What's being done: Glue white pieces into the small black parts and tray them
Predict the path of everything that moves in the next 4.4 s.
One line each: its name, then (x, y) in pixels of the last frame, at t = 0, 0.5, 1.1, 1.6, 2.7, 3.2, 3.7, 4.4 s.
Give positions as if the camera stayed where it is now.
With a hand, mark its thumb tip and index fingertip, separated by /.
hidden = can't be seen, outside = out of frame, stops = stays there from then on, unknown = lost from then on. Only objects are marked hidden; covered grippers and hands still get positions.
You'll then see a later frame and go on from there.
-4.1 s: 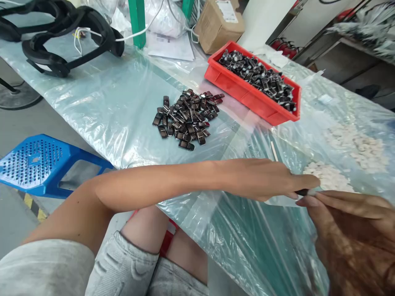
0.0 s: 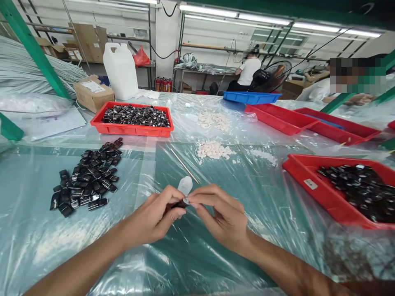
small black plastic shell: (179, 204) (180, 205) (180, 206) (180, 212) (144, 174) hidden hidden hidden
small black plastic shell: hidden hidden hidden hidden hidden hidden (114, 165) (170, 181)
translucent glue squeeze bottle: (185, 186) (185, 186) (185, 186) (185, 186) (185, 186) (185, 186) (185, 186) (195, 187)
tiny translucent white cap: (186, 201) (185, 201) (186, 203) (187, 210) (146, 174) hidden hidden hidden
left hand: (183, 211)/(183, 206) (185, 211)/(183, 209) (184, 209)/(181, 208) (189, 215)/(185, 217) (154, 170)/(152, 179) (157, 120)/(154, 120) (120, 166)/(119, 163) (171, 181)/(176, 181)
right hand: (194, 205)/(185, 200) (194, 212)/(185, 200) (191, 213)/(189, 193) (189, 216)/(186, 218) (202, 163)/(200, 165) (203, 166)/(197, 169) (203, 175)/(197, 175) (190, 196)/(197, 186)

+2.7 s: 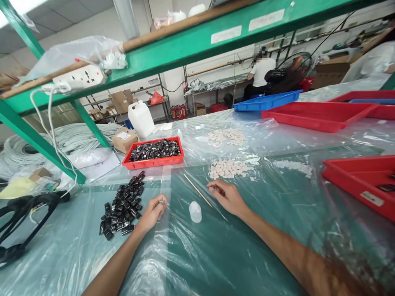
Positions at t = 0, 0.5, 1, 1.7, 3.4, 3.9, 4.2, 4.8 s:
small black plastic shell: hidden hidden (140, 195) (181, 207) stops
translucent glue squeeze bottle: (195, 212) (195, 212) (195, 212) (201, 213) (203, 202) (202, 203) (200, 205) (200, 208)
left hand: (169, 198)/(168, 206) (166, 155)/(165, 155) (144, 196)/(144, 193) (182, 207)/(185, 207) stops
right hand: (207, 189)/(208, 190) (208, 191)/(206, 194) (212, 200)/(208, 200) (198, 221)/(205, 211) (200, 208)/(199, 200) (201, 208)/(196, 198) (201, 208)/(194, 197) (201, 210)/(193, 205)

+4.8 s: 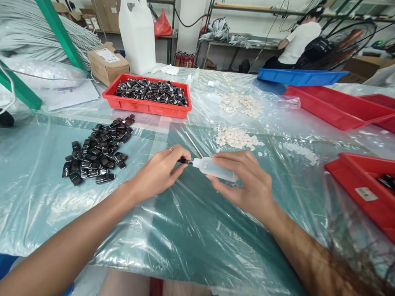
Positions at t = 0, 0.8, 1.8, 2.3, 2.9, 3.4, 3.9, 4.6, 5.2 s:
small black plastic shell: (184, 160) (185, 162) (180, 155) (184, 157) (189, 163) (191, 164) (193, 165) (194, 166) (184, 156)
translucent glue squeeze bottle: (215, 169) (217, 171) (221, 163) (219, 169) (221, 174) (223, 176) (226, 177) (228, 180) (225, 153)
left hand: (184, 165)/(190, 163) (186, 165)/(190, 164) (187, 156)/(192, 154) (189, 161)/(195, 158) (190, 164)/(197, 163) (191, 163)/(198, 162) (191, 166)/(200, 163) (192, 166)/(201, 164) (194, 162)/(191, 154)
right hand: (210, 172)/(209, 163) (214, 172)/(208, 165) (214, 167)/(218, 157) (211, 173)/(214, 160) (214, 175)/(216, 165) (215, 177)/(217, 166) (217, 177)/(219, 169) (219, 181)/(220, 171) (221, 159)/(226, 152)

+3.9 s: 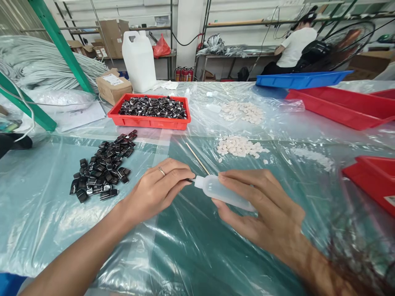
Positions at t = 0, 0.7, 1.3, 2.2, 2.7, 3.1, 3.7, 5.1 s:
small black plastic shell: (190, 180) (191, 181) (181, 171) (182, 171) (186, 177) (192, 180) (194, 182) (197, 189)
translucent glue squeeze bottle: (223, 192) (225, 195) (223, 166) (204, 177) stops
thin wooden stick: (199, 160) (199, 160) (199, 160) (199, 160) (199, 160) (199, 160) (199, 160) outside
left hand: (189, 181)/(197, 178) (189, 181)/(197, 179) (190, 177)/(188, 168) (187, 178)/(187, 170) (191, 185)/(192, 176) (195, 185)/(196, 182) (199, 187)/(199, 186) (203, 196)/(202, 190)
right hand: (216, 192)/(215, 184) (219, 196)/(216, 186) (220, 171)/(224, 164) (254, 153)/(258, 151) (248, 152)/(254, 155) (245, 151)/(243, 154) (225, 169)/(219, 172) (235, 197)/(241, 204)

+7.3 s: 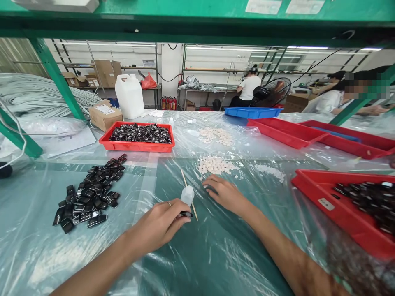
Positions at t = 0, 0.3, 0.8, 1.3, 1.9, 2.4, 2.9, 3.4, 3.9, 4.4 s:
small white insert: (203, 182) (204, 178) (188, 209) (186, 209) hidden hidden hidden hidden hidden hidden
tiny translucent white cap: hidden hidden hidden hidden hidden hidden (187, 210) (190, 210) (190, 214) (192, 217)
left hand: (187, 219)/(188, 215) (190, 219)/(191, 216) (189, 216)/(186, 215) (188, 214)/(186, 217) (183, 217)/(194, 211) (184, 219)/(197, 207) (185, 214)/(187, 209) (185, 215)/(188, 213) (183, 218)/(189, 219) (184, 220)/(190, 221)
right hand: (208, 187)/(202, 187) (207, 181)/(203, 181) (193, 211)/(187, 211) (189, 212)/(187, 216) (245, 157)/(244, 160) (257, 157)/(255, 158) (191, 214)/(188, 218) (191, 209)/(192, 215) (190, 213)/(193, 217) (190, 216)/(193, 220)

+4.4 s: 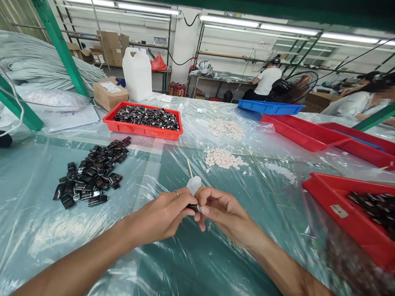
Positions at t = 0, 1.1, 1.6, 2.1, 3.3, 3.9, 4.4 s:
small black plastic shell: hidden hidden hidden hidden (188, 190) (178, 185) (180, 185)
translucent glue squeeze bottle: (194, 185) (194, 185) (194, 185) (195, 191) (200, 189) (207, 189) (208, 196)
left hand: (189, 210)/(196, 212) (140, 115)/(138, 108) unknown
right hand: (199, 207)/(201, 211) (219, 169)/(216, 175) (198, 195)/(195, 181) (191, 197)/(198, 189) (195, 201)/(204, 183) (206, 198)/(206, 182) (205, 201)/(202, 187)

